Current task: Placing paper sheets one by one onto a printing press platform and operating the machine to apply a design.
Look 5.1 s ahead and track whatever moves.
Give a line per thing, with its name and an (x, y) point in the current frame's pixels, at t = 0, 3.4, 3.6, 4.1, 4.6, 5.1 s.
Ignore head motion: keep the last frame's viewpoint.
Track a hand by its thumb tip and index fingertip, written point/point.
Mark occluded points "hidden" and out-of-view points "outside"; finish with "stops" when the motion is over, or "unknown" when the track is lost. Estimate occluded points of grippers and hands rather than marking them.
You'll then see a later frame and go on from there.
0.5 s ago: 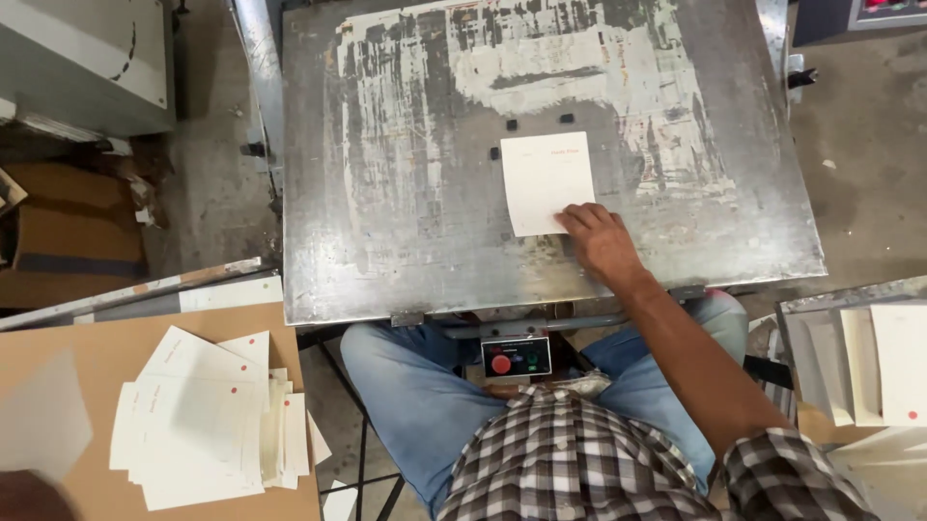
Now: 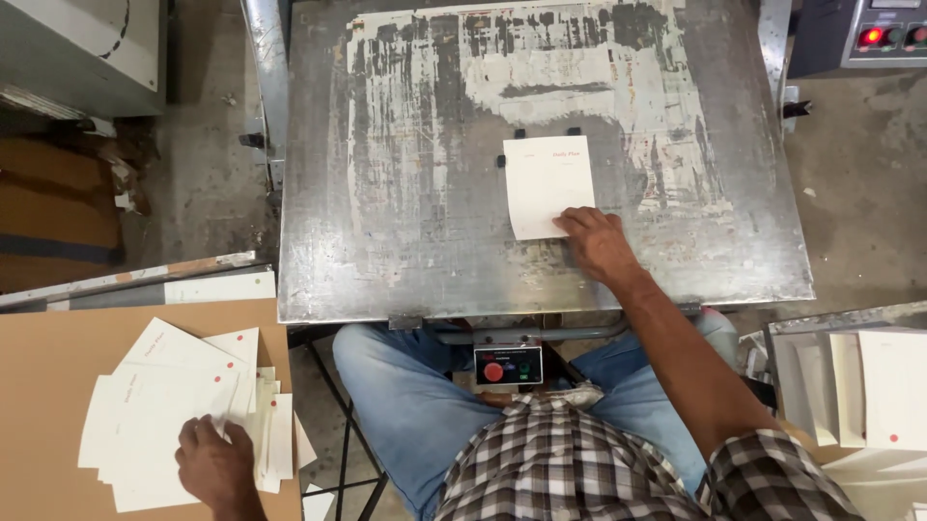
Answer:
white printed paper sheet: (167, 437) (175, 418) (175, 418) (175, 418) hidden hidden
white printed paper sheet: (549, 185) (552, 182) (509, 164) (62, 375) (168, 437) (178, 435)
white printed paper sheet: (897, 388) hidden (716, 205) (554, 195) (551, 190) (549, 198)
left hand: (226, 424)/(210, 426) (530, 230)/(535, 223) (446, 177)/(454, 174) (18, 441)/(22, 452) (220, 429)/(220, 437) (283, 431)/(276, 422)

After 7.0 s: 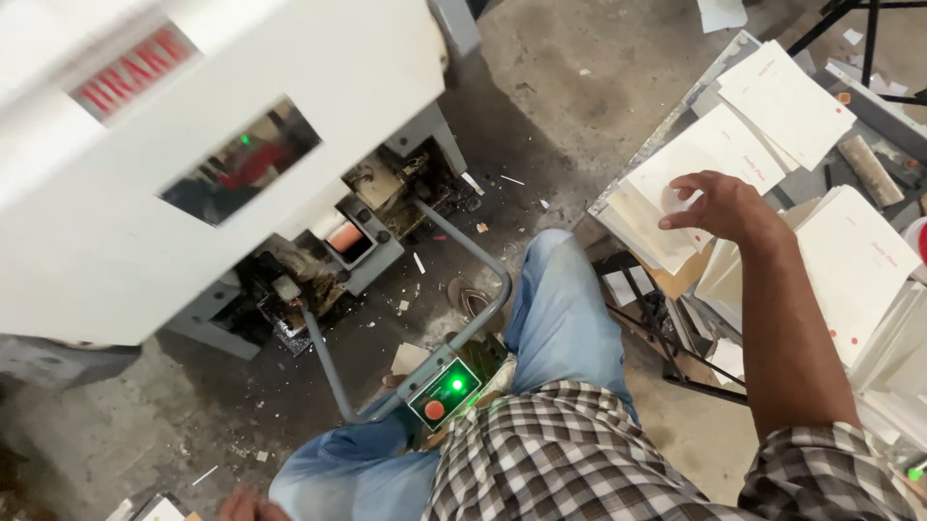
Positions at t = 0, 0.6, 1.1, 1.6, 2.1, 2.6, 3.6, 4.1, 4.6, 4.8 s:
white printed paper sheet: hidden (322, 250) (316, 216) outside outside outside hidden hidden hidden hidden
white printed paper sheet: (710, 177) (712, 158) (640, 64) (364, 268) (341, 257) (344, 264) hidden hidden hidden hidden
left hand: (257, 497)/(251, 487) (384, 288)/(357, 268) (272, 271)/(268, 267) unknown
right hand: (664, 228)/(676, 189) (714, 206)/(708, 197) (658, 152)/(649, 124) (434, 289)/(403, 280) (406, 272)/(383, 267) (402, 301)/(379, 270) (554, 207)/(563, 193) (661, 222)/(685, 182) (676, 225)/(690, 185) (687, 224)/(695, 199)

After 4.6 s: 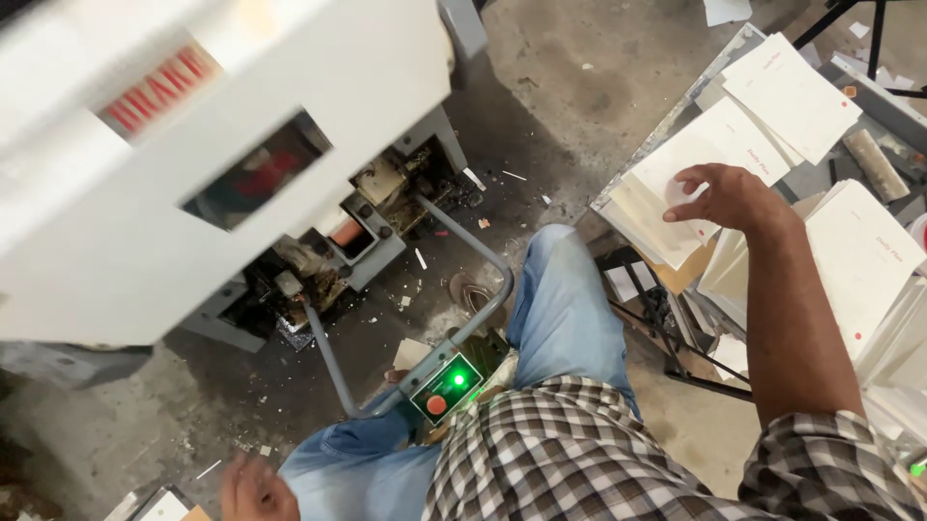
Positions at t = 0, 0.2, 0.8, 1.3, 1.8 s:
white printed paper sheet: hidden hidden (337, 236) (4, 465) outside
white printed paper sheet: (705, 171) (715, 166) (545, 202) (412, 229) (378, 223)
right hand: (670, 219)/(684, 180) (680, 219)/(689, 194) (714, 164)/(707, 159) (438, 272)/(406, 261) (400, 264)/(372, 259)

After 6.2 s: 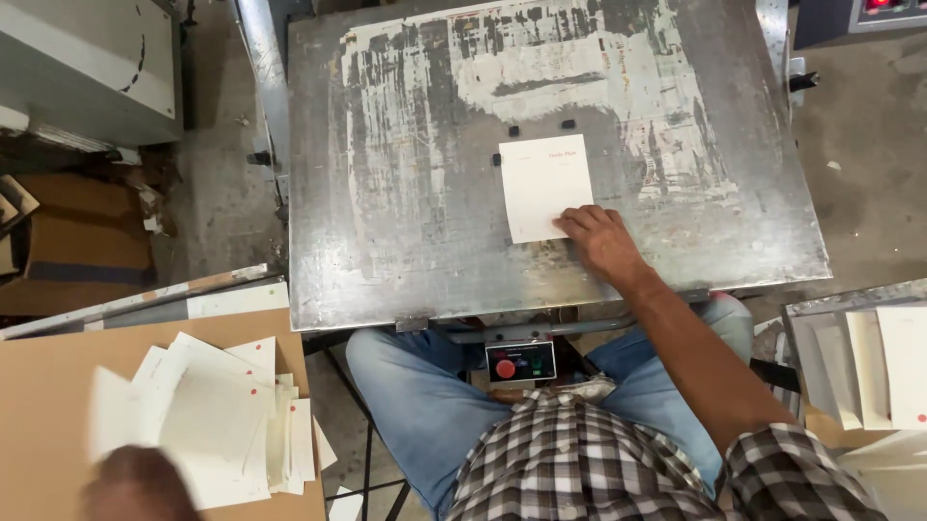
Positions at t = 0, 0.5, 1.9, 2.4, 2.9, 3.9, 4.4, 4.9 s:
white printed paper sheet: hidden (196, 445) hidden hidden hidden hidden (175, 440) hidden
white printed paper sheet: (546, 188) (546, 186) hidden hidden hidden (532, 181) (329, 332) (174, 448)
white printed paper sheet: (907, 366) (907, 366) (907, 366) outside (925, 346) (728, 176) (547, 204) (537, 194)
right hand: (583, 242)/(560, 220) (586, 237)/(561, 219) (731, 276)/(743, 254) (857, 360)/(911, 347) (885, 387)/(897, 361) (766, 278)/(780, 252) (579, 264)/(561, 239) (570, 250)/(549, 225)

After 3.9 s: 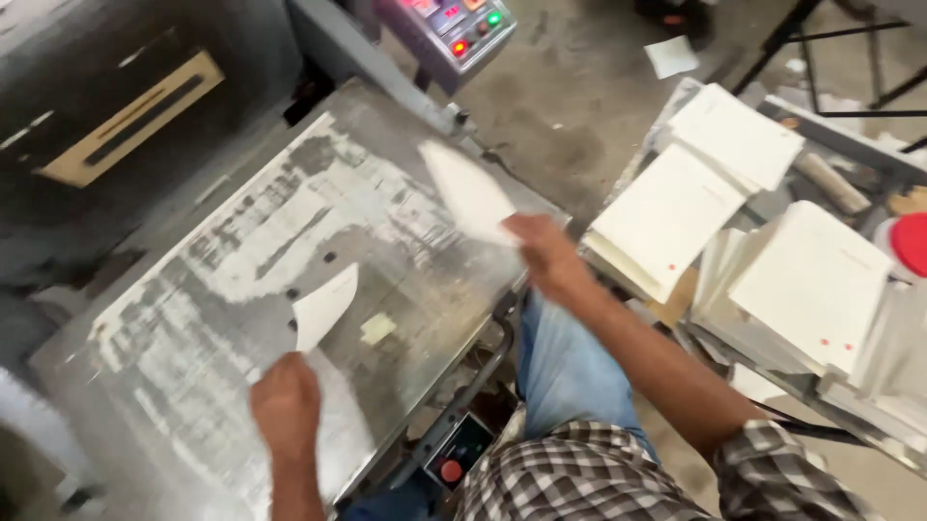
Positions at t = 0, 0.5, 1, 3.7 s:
white printed paper sheet: (324, 307) outside outside hidden
white printed paper sheet: (469, 192) (375, 300) (363, 298) hidden
right hand: (526, 249)/(514, 231) (418, 333)/(389, 326) (407, 327)/(376, 321) (643, 269)/(653, 240)

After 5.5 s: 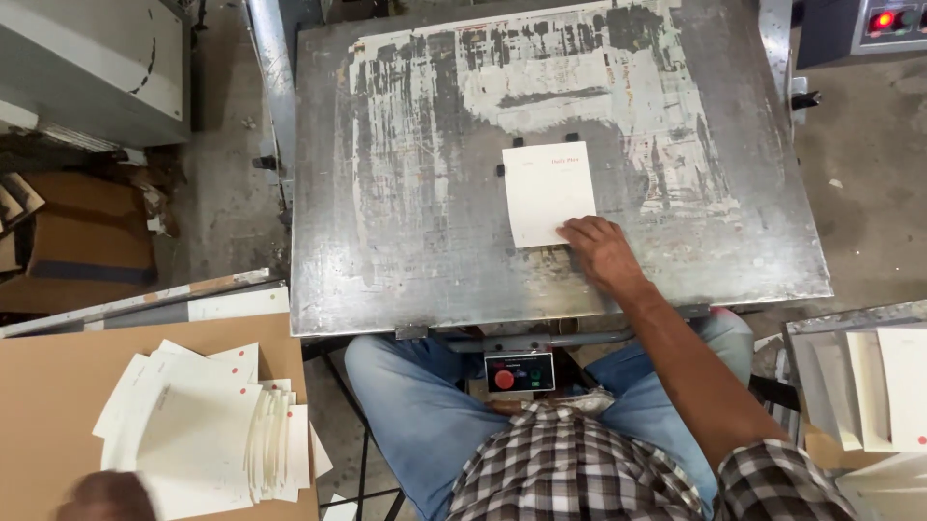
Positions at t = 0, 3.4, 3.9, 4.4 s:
white printed paper sheet: (156, 441) (208, 412) stops
white printed paper sheet: (549, 194) (548, 188) (323, 194) (170, 441)
white printed paper sheet: (907, 388) hidden (585, 222) (547, 195)
left hand: (146, 481)/(141, 482) (544, 252)/(548, 239) (260, 223)/(261, 214) (183, 472)/(184, 487)

